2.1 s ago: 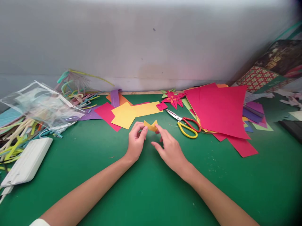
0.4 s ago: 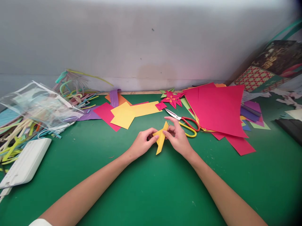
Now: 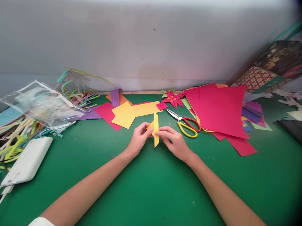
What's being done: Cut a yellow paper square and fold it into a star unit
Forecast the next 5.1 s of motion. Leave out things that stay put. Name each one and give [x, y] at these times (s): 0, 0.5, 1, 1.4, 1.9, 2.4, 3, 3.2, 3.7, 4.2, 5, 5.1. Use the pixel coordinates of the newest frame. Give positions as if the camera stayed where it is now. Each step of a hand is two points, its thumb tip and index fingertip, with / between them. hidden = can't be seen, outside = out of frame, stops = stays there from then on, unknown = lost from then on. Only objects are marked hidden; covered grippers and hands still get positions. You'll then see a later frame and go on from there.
folded yellow paper piece: [155, 129] [159, 129] [166, 131] [157, 131] [157, 134] [160, 127] [159, 130] [158, 131] [157, 131] [157, 134] [158, 140] [156, 140]
left hand: [154, 129]/[154, 129] [154, 130]/[158, 124] [159, 134]/[161, 126] [157, 135]/[157, 126] [155, 135]/[158, 130] [155, 134]/[158, 128] [158, 133]/[158, 132] [158, 134]/[158, 135] [158, 134]/[156, 136] [159, 135]/[157, 137] [157, 133]/[156, 135] [156, 132]/[155, 134]
right hand: [164, 136]/[154, 133] [164, 134]/[160, 134] [170, 126]/[172, 126] [165, 135]/[159, 134] [161, 137]/[158, 133] [166, 128]/[161, 126] [162, 133]/[164, 123] [159, 134]/[160, 132] [160, 134]/[159, 133] [160, 134]/[160, 134] [159, 135]/[157, 136] [158, 135]/[155, 136]

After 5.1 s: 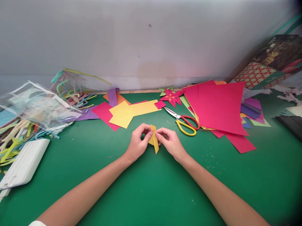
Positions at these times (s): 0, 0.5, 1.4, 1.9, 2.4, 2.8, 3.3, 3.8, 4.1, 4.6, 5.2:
folded yellow paper piece: [154, 139] [153, 138] [153, 139] [152, 138] [153, 138] [153, 138] [153, 138] [153, 132] [149, 133] [151, 129] [152, 135]
left hand: [154, 131]/[153, 133] [153, 135]/[154, 137] [154, 136]/[155, 139] [155, 136]/[155, 138] [155, 137]/[155, 139] [155, 137]/[155, 139] [154, 136]/[155, 138] [153, 132]/[152, 131] [149, 126]/[148, 128] [155, 132]/[154, 124] [152, 131]/[152, 125]

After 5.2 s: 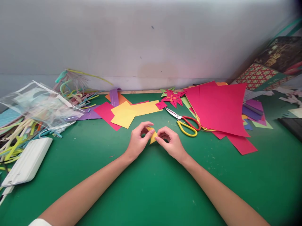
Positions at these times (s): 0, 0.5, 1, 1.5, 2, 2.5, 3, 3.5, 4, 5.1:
folded yellow paper piece: [153, 136] [157, 140] [158, 140] [158, 141] [158, 141] [158, 141] [159, 142] [159, 133] [158, 129] [161, 129]
left hand: [154, 131]/[154, 125] [155, 131]/[156, 129] [156, 133]/[158, 131] [156, 132]/[157, 132] [156, 133]/[157, 132] [157, 134]/[158, 132] [155, 133]/[157, 130] [149, 126]/[151, 122] [162, 132]/[162, 131] [161, 132]/[157, 136]
right hand: [156, 137]/[157, 135] [157, 134]/[159, 136] [157, 134]/[158, 136] [158, 134]/[159, 137] [158, 134]/[159, 137] [158, 134]/[159, 137] [158, 134]/[159, 137] [163, 129]/[165, 132] [164, 128]/[165, 132] [167, 127]/[168, 132]

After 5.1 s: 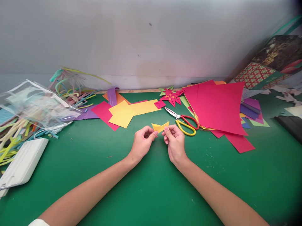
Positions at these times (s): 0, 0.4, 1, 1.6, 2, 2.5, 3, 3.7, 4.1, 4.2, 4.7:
left hand: [159, 131]/[156, 136] [158, 130]/[154, 136] [153, 127]/[152, 131] [146, 124]/[150, 130] [158, 132]/[154, 139] [159, 132]/[157, 137] stops
right hand: [165, 126]/[167, 131] [163, 128]/[164, 132] [163, 128]/[165, 132] [164, 127]/[165, 132] [163, 128]/[164, 132] [164, 128]/[164, 133] [162, 129]/[163, 133] [160, 129]/[160, 134] stops

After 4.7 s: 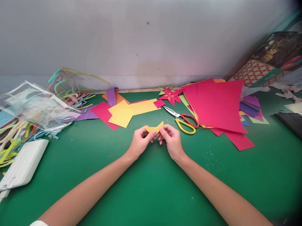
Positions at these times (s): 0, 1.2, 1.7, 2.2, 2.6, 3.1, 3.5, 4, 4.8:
left hand: [157, 131]/[157, 134] [151, 127]/[151, 136] [155, 129]/[155, 140] [157, 130]/[155, 141] [157, 131]/[152, 145] [154, 129]/[153, 140] [152, 128]/[149, 141] [153, 131]/[148, 142] [158, 134]/[152, 146]

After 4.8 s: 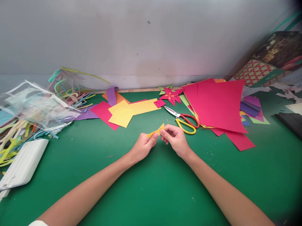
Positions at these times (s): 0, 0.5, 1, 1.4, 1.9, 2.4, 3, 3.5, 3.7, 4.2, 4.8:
left hand: [158, 134]/[152, 145] [159, 136]/[151, 150] [158, 135]/[151, 149] [158, 134]/[157, 145] [159, 133]/[163, 131] [157, 132]/[162, 125] [156, 132]/[156, 122] [153, 129]/[150, 118] [151, 127]/[147, 116] [156, 131]/[159, 125] [152, 129]/[156, 130]
right hand: [161, 130]/[162, 137] [161, 130]/[163, 137] [160, 131]/[162, 138] [162, 129]/[163, 135] [164, 134]/[159, 134] [163, 134]/[156, 127] [161, 135]/[157, 133] [163, 136]/[157, 139] [161, 134]/[157, 136] [165, 131]/[159, 133] [160, 137]/[155, 138]

